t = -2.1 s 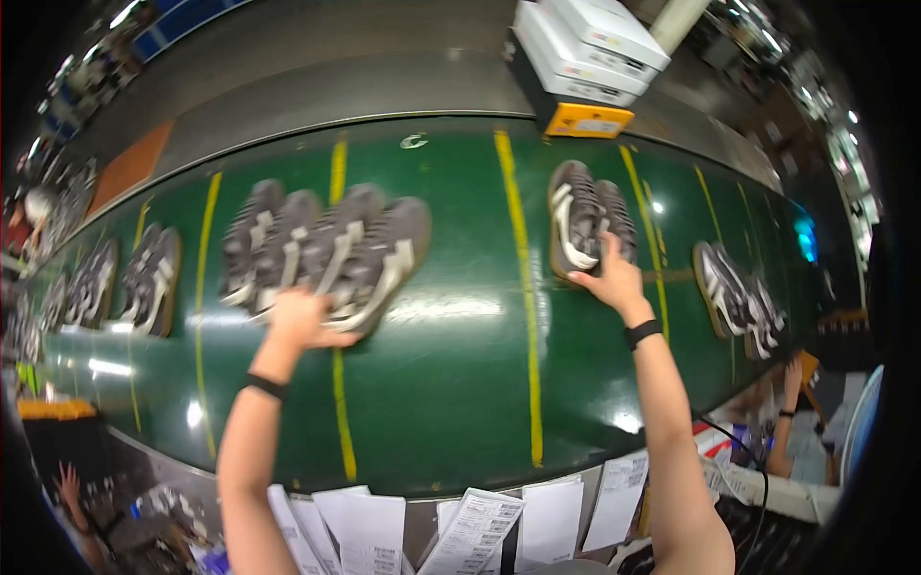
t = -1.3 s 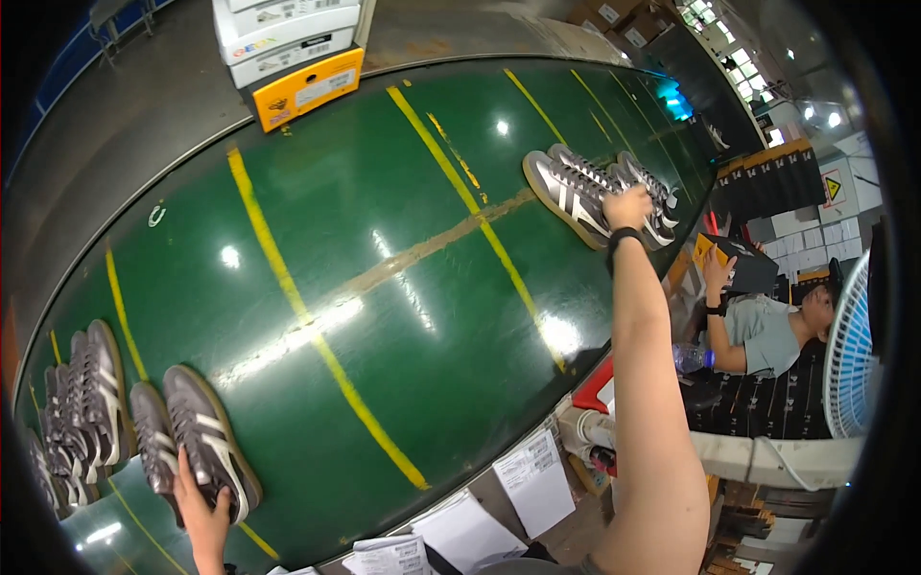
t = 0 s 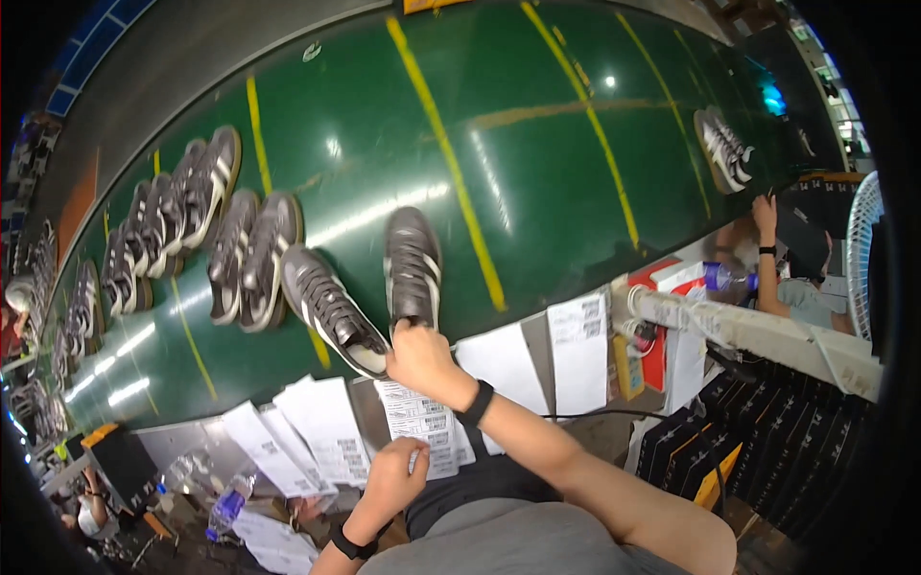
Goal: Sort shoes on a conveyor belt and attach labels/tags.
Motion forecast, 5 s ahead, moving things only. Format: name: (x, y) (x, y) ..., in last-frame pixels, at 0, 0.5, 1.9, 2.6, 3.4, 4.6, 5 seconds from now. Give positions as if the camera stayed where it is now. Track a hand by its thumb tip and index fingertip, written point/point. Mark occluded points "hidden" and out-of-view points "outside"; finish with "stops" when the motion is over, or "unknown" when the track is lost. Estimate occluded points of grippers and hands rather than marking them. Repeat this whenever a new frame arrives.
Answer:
grey sneaker with white stripes: (334, 309) (350, 325) (350, 325) (350, 325) (350, 325) (406, 372) (401, 285)
grey sneaker with white stripes: (412, 273) (406, 304) (406, 304) (419, 281) (471, 328) (487, 231) (487, 231)
left hand: (424, 456)/(423, 445) (382, 537)/(376, 536) (404, 480)/(392, 469) (439, 357)/(429, 342) (415, 414)/(393, 378) (431, 440)/(421, 390) (381, 455)/(356, 436)
right hand: (398, 349)/(405, 339) (551, 514)/(555, 512) (521, 418)/(517, 411) (426, 299)/(419, 281) (493, 286)/(475, 284) (397, 320)/(398, 317) (432, 354)/(436, 347)

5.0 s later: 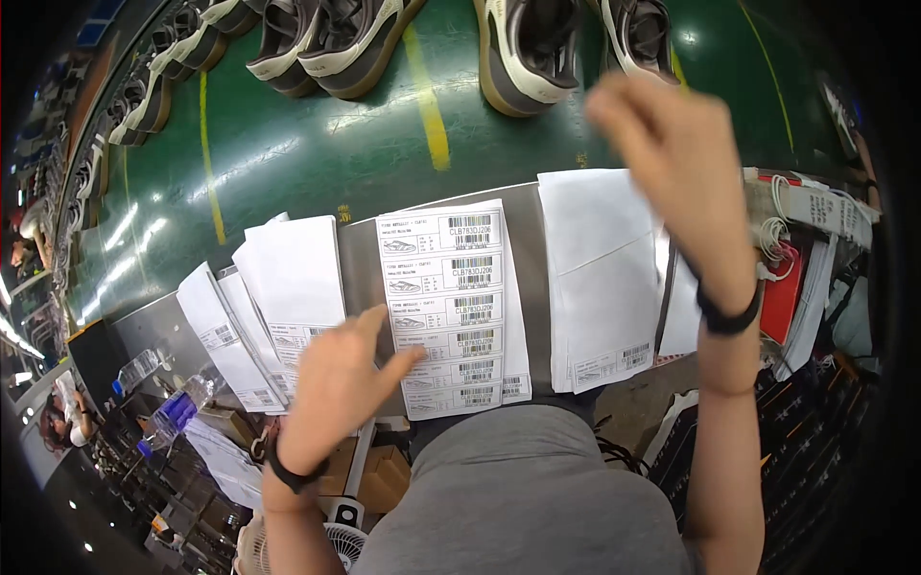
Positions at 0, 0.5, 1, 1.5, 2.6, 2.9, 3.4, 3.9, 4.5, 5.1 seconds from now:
grey sneaker with white stripes: (285, 43) (285, 43) (285, 43) (285, 43) (285, 43) (285, 43) (285, 43) outside (388, 224) outside
grey sneaker with white stripes: (360, 43) (360, 43) (360, 43) (360, 43) (437, 141) (435, 243) (488, 21) (544, 1) stops
white barcode label: (443, 273) (443, 273) (444, 270) (728, 30) (728, 21) stops
white barcode label sheet: (295, 287) (295, 287) (295, 287) (295, 287) (295, 287) (295, 287) (295, 287) (295, 287) (295, 287) (306, 312)
left hand: (417, 354)/(381, 314) (436, 357)/(404, 313) (447, 358)/(448, 313) (416, 259)/(422, 207) (445, 254)/(426, 201) (439, 394)/(397, 333) (367, 105)/(340, 33) (341, 50)/(323, 38) (318, 363)/(291, 339) (277, 374)/(250, 343)
right hand: (584, 130)/(585, 128) (493, 267)/(503, 244) (492, 284)/(496, 259) (734, 49)/(751, 40) (428, 116)/(442, 82) (404, 155)/(405, 138) outside (375, 32)/(383, 16) (319, 127)/(326, 135) (325, 288)/(330, 270)

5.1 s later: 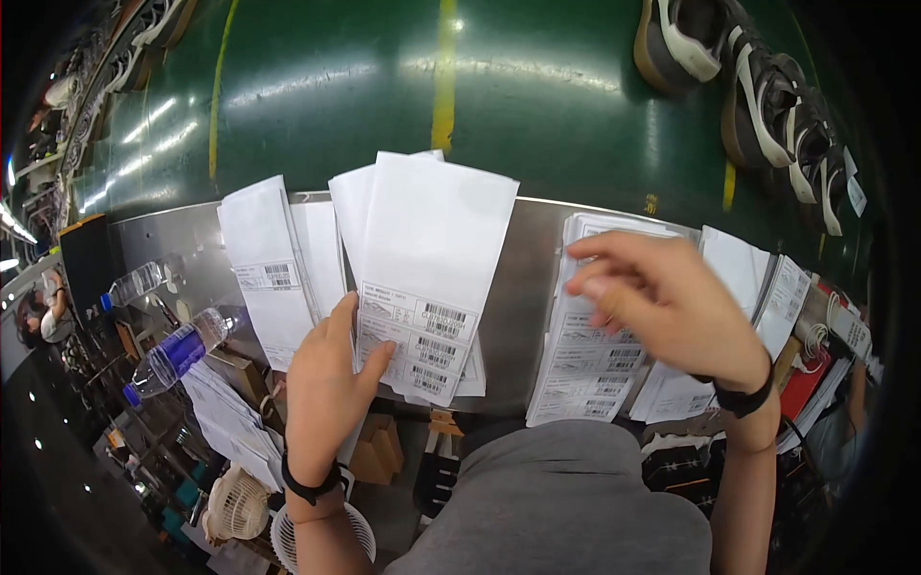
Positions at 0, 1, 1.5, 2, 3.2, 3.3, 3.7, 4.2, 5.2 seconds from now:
grey sneaker with white stripes: outside outside outside outside outside outside outside (208, 17) (208, 17)
white barcode label: (417, 310) (527, 197) (594, 337) (657, 344) (848, 192) (823, 150) (812, 124) (832, 130) (832, 130)
white barcode label sheet: (429, 273) (546, 142) (670, 203) (632, 145) (399, 241) stops
left hand: (385, 348)/(355, 296) (394, 339)/(377, 307) (565, 431)/(576, 377) (574, 464)/(587, 437) outside outside (282, 6)/outside outside (660, 209)/(650, 177)
right hand: (601, 279)/(582, 253) (584, 121)/(574, 96) (638, 486)/(759, 377) outside/(659, 569) (837, 177)/(843, 183) (819, 147)/(827, 158) unknown

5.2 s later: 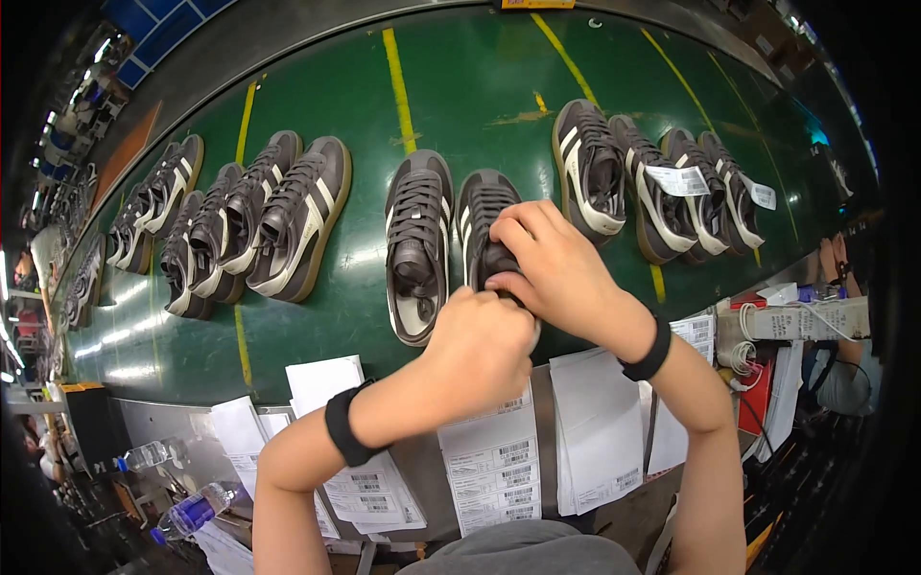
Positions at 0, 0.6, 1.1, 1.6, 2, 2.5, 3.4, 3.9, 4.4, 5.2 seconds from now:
grey sneaker with white stripes: (417, 244) (417, 244) (420, 233) (448, 370) (468, 226) stops
grey sneaker with white stripes: (489, 230) (511, 352) (551, 180) stops
white barcode label: hidden hidden hidden hidden hidden hidden hidden hidden (548, 555) (578, 564)
stack of barcode label sheets: (492, 467) (492, 467) (492, 467) (492, 467) (492, 467) (465, 479) (493, 499) (513, 570) outside (519, 557)
left hand: (518, 365)/(501, 351) (556, 466)/(539, 437) (455, 351)/(437, 333) (481, 506)/(463, 483) (413, 416)/(406, 377) (454, 459)/(417, 420) (481, 492)/(465, 454) (491, 550)/(471, 528) (489, 562)/(472, 531) (445, 530)/(447, 531)
right hand: (501, 276)/(500, 241) (504, 291)/(506, 283) (428, 261)/(427, 227) (443, 313)/(444, 313) (504, 310)/(510, 297) (528, 409)/(528, 393) (583, 374)/(590, 339) (636, 438)/(664, 416) (629, 476)/(649, 454) (629, 474)/(615, 470)

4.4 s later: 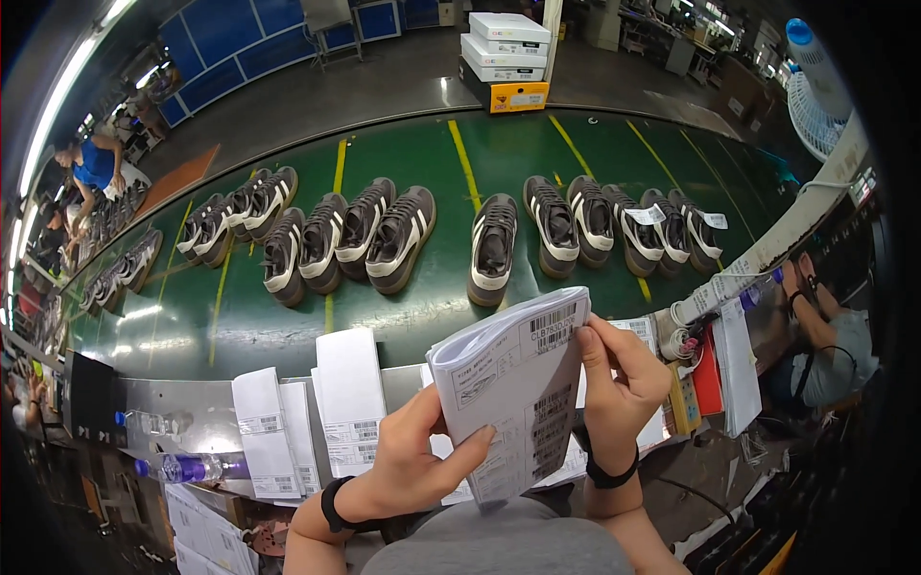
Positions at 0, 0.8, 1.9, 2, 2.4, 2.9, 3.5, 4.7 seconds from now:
grey sneaker with white stripes: (364, 226) (364, 226) (364, 226) (364, 226) (364, 226) (364, 226) (364, 226) (367, 300)
grey sneaker with white stripes: (400, 237) (400, 237) (400, 237) (400, 237) (400, 237) (405, 236) (409, 307) (466, 242)
white barcode label: (525, 349) (548, 360) (573, 212) (568, 211) (547, 204) stops
stack of barcode label sheets: (515, 395) (512, 370) (439, 433) (437, 432) (400, 428) stops
left hand: (487, 432)/(475, 383) (452, 417)/(458, 371) (410, 417)/(388, 409) (408, 417)/(387, 410) (396, 334)/(388, 302) (415, 304)/(408, 295) (404, 391)/(402, 371) (381, 398)/(366, 381)
right hand: (579, 334)/(588, 316) (582, 342)/(574, 348) (579, 209)/(587, 214) (576, 210)/(585, 215) (574, 204)/(598, 188) (417, 257)/(414, 231) (411, 297)/(412, 295) (392, 332)/(383, 300)

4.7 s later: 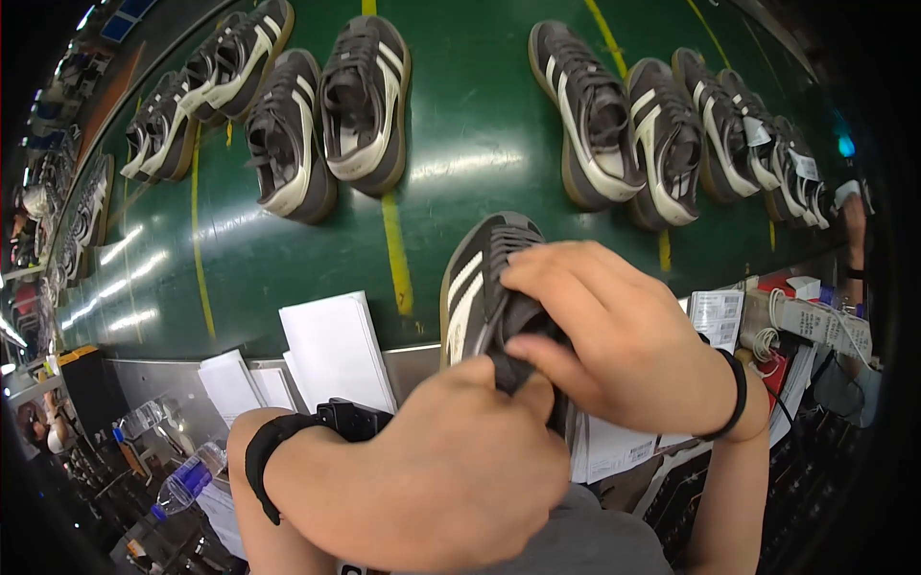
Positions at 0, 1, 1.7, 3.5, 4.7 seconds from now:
grey sneaker with white stripes: (497, 309) (516, 219) stops
grey sneaker with white stripes: (288, 135) (288, 135) (288, 135) (288, 135) (391, 345)
grey sneaker with white stripes: (366, 103) (366, 103) (366, 103) (479, 330) (497, 82)
white barcode label: (532, 418) (532, 418) (469, 419) (666, 111) (666, 111)
left hand: (520, 497)/(493, 469) (433, 453)/(467, 389) (440, 443)/(457, 369) (469, 483)/(455, 470) (436, 511)/(393, 492)
right hand: (532, 352)/(519, 286) (558, 390)/(566, 381) (520, 435)/(524, 418) (444, 239)/(452, 243) (388, 337)/(379, 313)

